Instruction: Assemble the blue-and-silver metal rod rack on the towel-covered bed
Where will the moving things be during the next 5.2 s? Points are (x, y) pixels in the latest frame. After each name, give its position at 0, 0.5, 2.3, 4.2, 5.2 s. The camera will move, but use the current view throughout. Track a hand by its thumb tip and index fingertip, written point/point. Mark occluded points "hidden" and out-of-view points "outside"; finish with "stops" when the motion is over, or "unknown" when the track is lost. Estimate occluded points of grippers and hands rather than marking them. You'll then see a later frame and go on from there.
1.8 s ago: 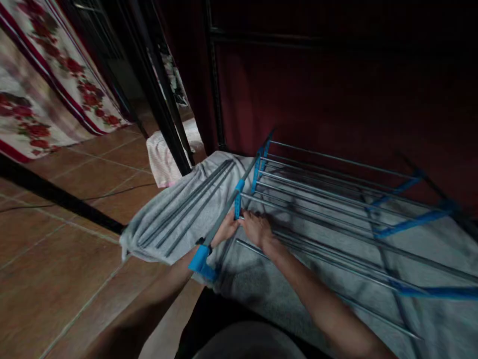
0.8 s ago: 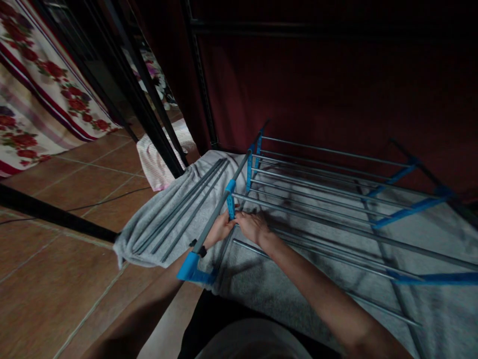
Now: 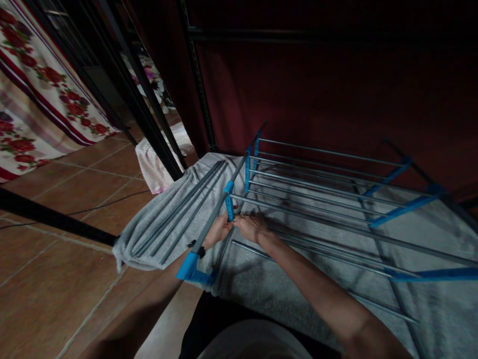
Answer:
silver metal rod: (321, 246) (322, 249) (296, 261) (294, 256) (312, 260)
right hand: (234, 224)/(234, 224) (235, 223)/(235, 225) (269, 265)/(274, 261) (277, 256)/(276, 254) (278, 260)/(280, 258)

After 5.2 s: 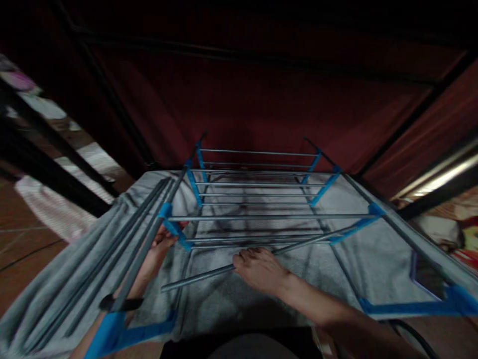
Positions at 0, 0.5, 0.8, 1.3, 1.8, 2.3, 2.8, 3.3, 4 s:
blue-and-silver metal rod rack: (258, 207) (255, 207) (251, 207) (252, 206) (250, 207) (248, 206) (244, 204) stops
silver metal rod: (265, 256) (272, 240) (268, 237) (269, 237) (267, 236) (267, 236) (266, 234) stops
left hand: (180, 235)/(177, 228) (175, 219)/(175, 208) (173, 224)/(175, 214) (172, 227)/(176, 213) (172, 229)/(179, 216) (168, 230)/(175, 217) (166, 230)/(174, 218) (153, 216)/(171, 227) (147, 220)/(166, 230)
right hand: (235, 270)/(237, 267) (234, 246)/(237, 245) (234, 240)/(237, 239) (230, 241)/(233, 235) (234, 240)/(213, 234) (214, 244)/(217, 241) (216, 244)/(219, 243) (213, 247)/(213, 245) (214, 245)/(205, 240)

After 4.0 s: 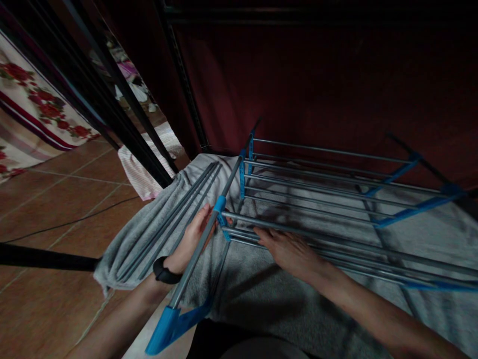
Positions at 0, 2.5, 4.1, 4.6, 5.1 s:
blue-and-silver metal rod rack: (310, 214) hidden (323, 218) (308, 212) (312, 212)
silver metal rod: (325, 251) (321, 252) (336, 254) stops
right hand: (265, 243)/(254, 234) (241, 237)/(226, 223) (384, 284)/(374, 266) (442, 281)/(439, 276) (450, 282)/(449, 271)

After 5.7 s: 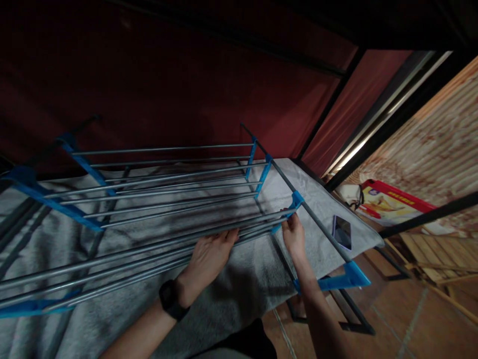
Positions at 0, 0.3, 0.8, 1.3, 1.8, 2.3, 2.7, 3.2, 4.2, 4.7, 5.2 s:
blue-and-silver metal rod rack: (190, 209) (189, 209) (190, 209) (190, 208) (187, 211) (189, 210) (189, 210) (191, 210) (194, 221) (197, 224) (202, 229)
left hand: (231, 240)/(239, 230) (231, 237)/(238, 227) (231, 237)/(238, 228) (230, 236)/(237, 229) (239, 255)/(257, 239) (248, 223)/(259, 214) (248, 220)/(258, 214) (249, 220)/(258, 213) (55, 343)/(31, 339) (61, 325)/(55, 311) (55, 343)/(51, 332)
right hand: (283, 220)/(281, 214) (282, 219)/(281, 215) (283, 219)/(281, 216) (283, 219)/(281, 221) (288, 217)/(290, 202) (290, 210)/(292, 196) (290, 209)/(292, 196) (289, 209)/(290, 197) (271, 238)/(272, 233) (277, 239)/(280, 238) unknown

